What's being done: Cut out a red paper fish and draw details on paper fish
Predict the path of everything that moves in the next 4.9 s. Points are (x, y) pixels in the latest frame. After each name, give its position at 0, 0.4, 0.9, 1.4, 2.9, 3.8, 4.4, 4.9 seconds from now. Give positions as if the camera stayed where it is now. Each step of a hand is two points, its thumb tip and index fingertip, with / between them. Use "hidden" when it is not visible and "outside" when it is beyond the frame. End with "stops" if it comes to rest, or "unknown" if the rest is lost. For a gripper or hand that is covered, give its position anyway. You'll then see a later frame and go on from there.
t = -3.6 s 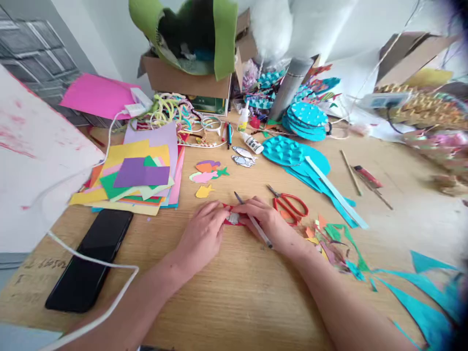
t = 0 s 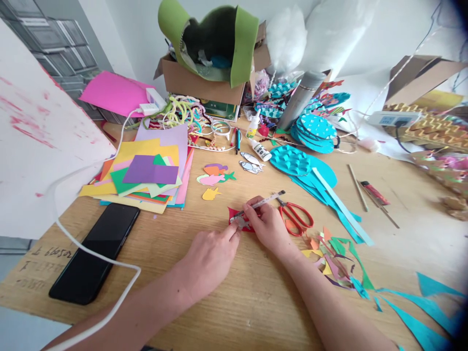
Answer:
clear pen with black tip: (259, 205) (261, 204) (263, 202) (265, 201) (268, 201) (269, 203) stops
left hand: (225, 243)/(237, 234) (234, 239)/(240, 234) (235, 238)/(241, 235) (234, 238)/(240, 234) (233, 239)/(240, 236) stops
right hand: (244, 204)/(245, 213) (247, 204)/(248, 212) (245, 208)/(248, 210) (249, 208)/(250, 211) (252, 207)/(254, 210) (252, 211)/(253, 213) stops

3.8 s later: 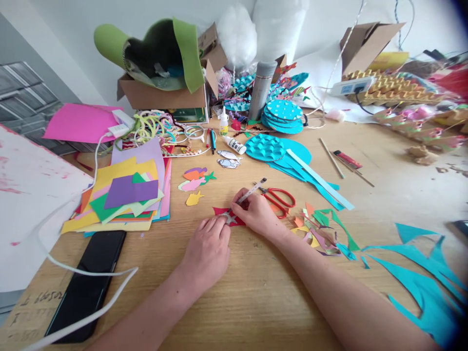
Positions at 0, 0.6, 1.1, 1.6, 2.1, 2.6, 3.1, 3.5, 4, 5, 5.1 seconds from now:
left hand: (221, 240)/(229, 236) (220, 240)/(230, 236) (220, 240)/(230, 235) (220, 240)/(230, 235) (220, 240)/(231, 236) (221, 240)/(232, 230) (222, 239)/(234, 222) stops
right hand: (234, 206)/(235, 207) (236, 205)/(238, 207) (237, 205)/(239, 207) (236, 208)/(237, 209) (237, 208)/(238, 210) (238, 209)/(239, 210) (238, 208)/(240, 209) (240, 206)/(243, 208) stops

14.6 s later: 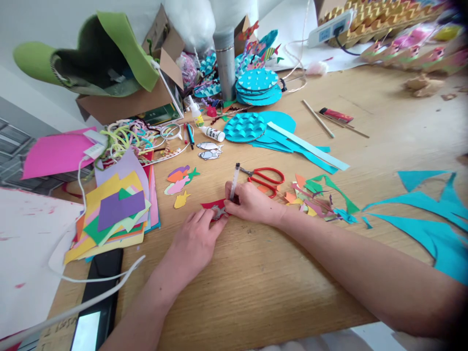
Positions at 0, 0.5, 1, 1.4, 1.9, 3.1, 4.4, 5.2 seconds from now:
clear pen with black tip: (234, 183) (234, 184) (234, 184) (234, 184) (236, 182) (235, 194) (237, 199) (238, 194)
left hand: (213, 228)/(226, 218) (214, 228)/(226, 218) (214, 227)/(226, 217) (214, 227)/(227, 218) (210, 229)/(226, 219) (202, 224)/(216, 214) (210, 225)/(222, 218) (211, 225)/(223, 219)
right hand: (228, 205)/(231, 205) (228, 205)/(232, 205) (228, 206)/(233, 205) (228, 206)/(233, 205) (229, 204)/(232, 204) (223, 209)/(226, 212) stops

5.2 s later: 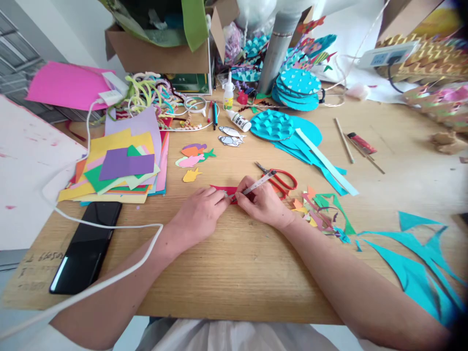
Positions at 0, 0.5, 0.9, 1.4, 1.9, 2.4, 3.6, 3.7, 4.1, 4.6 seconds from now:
clear pen with black tip: (255, 185) (256, 185) (256, 185) (256, 184) (257, 183) (257, 183) (270, 182) (266, 183) (259, 190) (253, 192)
left hand: (218, 206)/(229, 204) (220, 207)/(227, 205) (220, 208)/(228, 205) (220, 208)/(227, 204) (221, 208)/(228, 204) (220, 208)/(228, 205) (208, 202)/(230, 183) stops
right hand: (238, 196)/(240, 199) (238, 196)/(241, 198) (240, 196)/(241, 199) (240, 196)/(243, 199) (240, 196)/(243, 199) (240, 196)/(243, 199) (242, 190)/(248, 190) (240, 192)/(246, 192) (238, 198)/(240, 200) (237, 200)/(239, 202)

